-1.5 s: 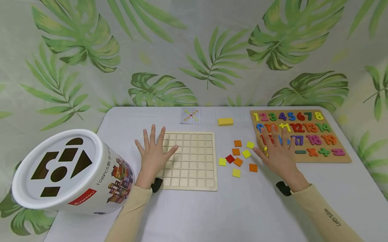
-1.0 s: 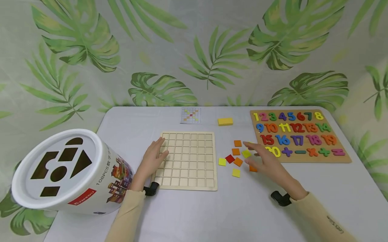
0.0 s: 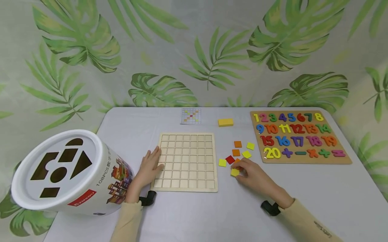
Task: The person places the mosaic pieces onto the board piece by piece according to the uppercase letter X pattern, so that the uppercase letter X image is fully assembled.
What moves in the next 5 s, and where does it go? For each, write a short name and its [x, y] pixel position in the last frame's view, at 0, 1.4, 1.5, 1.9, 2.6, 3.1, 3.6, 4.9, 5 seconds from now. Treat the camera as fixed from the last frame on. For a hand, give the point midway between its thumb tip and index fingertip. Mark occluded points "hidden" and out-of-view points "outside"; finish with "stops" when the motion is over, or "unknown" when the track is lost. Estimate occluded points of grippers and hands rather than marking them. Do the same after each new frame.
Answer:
yellow square mosaic tile: [235, 172] [174, 144] stops
orange square mosaic tile: [238, 144] [238, 144] [238, 144] [238, 144] [238, 144] [238, 144] [238, 143] [201, 144] [201, 144]
right hand: [236, 172] [177, 143] [176, 142] [175, 142] [229, 137] [240, 144] [239, 143] [204, 144] [204, 144]

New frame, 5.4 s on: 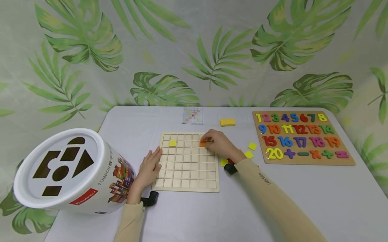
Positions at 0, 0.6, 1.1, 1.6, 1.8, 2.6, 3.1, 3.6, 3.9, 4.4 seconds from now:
yellow square mosaic tile: [224, 162] [224, 162] [224, 163] [221, 155] [214, 152] [184, 148] [179, 150] stops
right hand: [207, 142] [226, 159] [226, 163] [223, 155] [216, 152] [187, 149] [183, 151] [192, 146] [220, 143] [241, 151]

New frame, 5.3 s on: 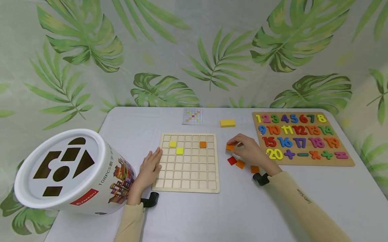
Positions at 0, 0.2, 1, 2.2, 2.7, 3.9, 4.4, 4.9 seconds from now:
orange square mosaic tile: [230, 147] [221, 145] [196, 150] stops
red square mosaic tile: [232, 161] [232, 161] hidden [231, 160] [231, 160] [194, 155] [188, 157] [187, 159]
right hand: [232, 147] [223, 145] [199, 150] [233, 157] [231, 161] [194, 156] [189, 159] [195, 156]

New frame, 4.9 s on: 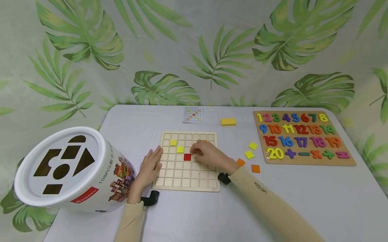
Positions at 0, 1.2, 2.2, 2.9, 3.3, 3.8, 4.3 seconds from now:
orange square mosaic tile: [241, 162] [241, 162] [224, 155] [184, 162] [179, 165] stops
right hand: [196, 155] [245, 157] [225, 156] [187, 163] [182, 165] [183, 163] [221, 152]

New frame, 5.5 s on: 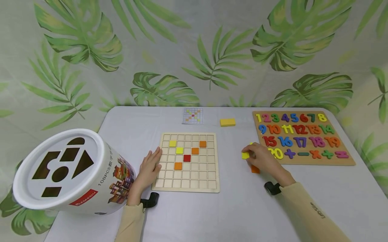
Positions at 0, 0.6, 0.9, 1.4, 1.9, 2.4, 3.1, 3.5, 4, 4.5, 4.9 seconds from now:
yellow square mosaic tile: [246, 155] [215, 159] [200, 164] [194, 166] stops
orange square mosaic tile: [255, 169] [255, 169] [255, 169] [255, 169] [255, 169] [255, 169] [243, 168] [212, 167] [177, 172] [170, 174] [169, 174]
right hand: [246, 156] [216, 160] [202, 165] [196, 167] [224, 160] [255, 169] [243, 168] [213, 168] [180, 172] [172, 174] [178, 168]

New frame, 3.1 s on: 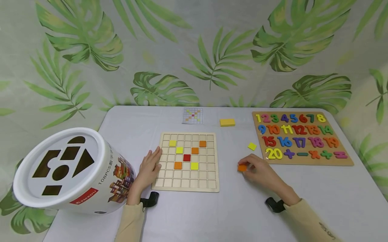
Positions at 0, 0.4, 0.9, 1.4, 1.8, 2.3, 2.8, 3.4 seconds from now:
orange square mosaic tile: [243, 167] [212, 166] [177, 171] [169, 173] stops
right hand: [243, 168] [213, 168] [180, 171] [172, 173] [178, 167] [238, 146] [253, 147] [249, 151]

